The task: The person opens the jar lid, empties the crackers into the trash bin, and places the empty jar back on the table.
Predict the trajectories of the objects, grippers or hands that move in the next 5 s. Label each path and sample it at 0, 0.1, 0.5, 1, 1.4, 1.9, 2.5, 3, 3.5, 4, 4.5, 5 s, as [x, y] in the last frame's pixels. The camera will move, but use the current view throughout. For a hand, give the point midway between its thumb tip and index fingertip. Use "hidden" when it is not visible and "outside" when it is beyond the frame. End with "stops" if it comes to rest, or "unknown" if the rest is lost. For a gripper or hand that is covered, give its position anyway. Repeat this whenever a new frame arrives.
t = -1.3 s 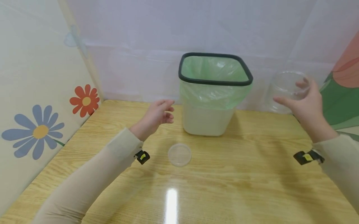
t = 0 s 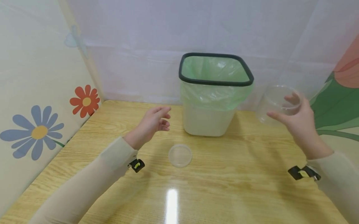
clear plastic jar: [278, 105] [277, 106] [274, 111] [271, 114] [269, 118] [265, 123] [261, 127] [258, 131] [255, 133] [252, 139] [246, 144] [240, 150]
left hand: [165, 109] [165, 109] [164, 112] [163, 116] [162, 118] [162, 121] [162, 124] [162, 126] [162, 129] [162, 130] [161, 133] [161, 135]
right hand: [274, 100] [273, 101] [271, 107] [269, 111] [265, 114] [259, 120] [256, 124] [252, 127] [251, 131] [246, 136] [242, 141] [237, 146]

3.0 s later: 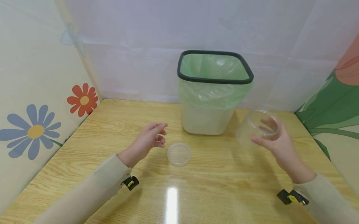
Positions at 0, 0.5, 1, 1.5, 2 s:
clear plastic jar: [257, 129] [255, 132] [251, 138] [246, 143] [240, 149]
left hand: [161, 125] [160, 128] [160, 130] [160, 132] [159, 134]
right hand: [252, 126] [250, 130] [246, 135] [242, 140] [236, 145]

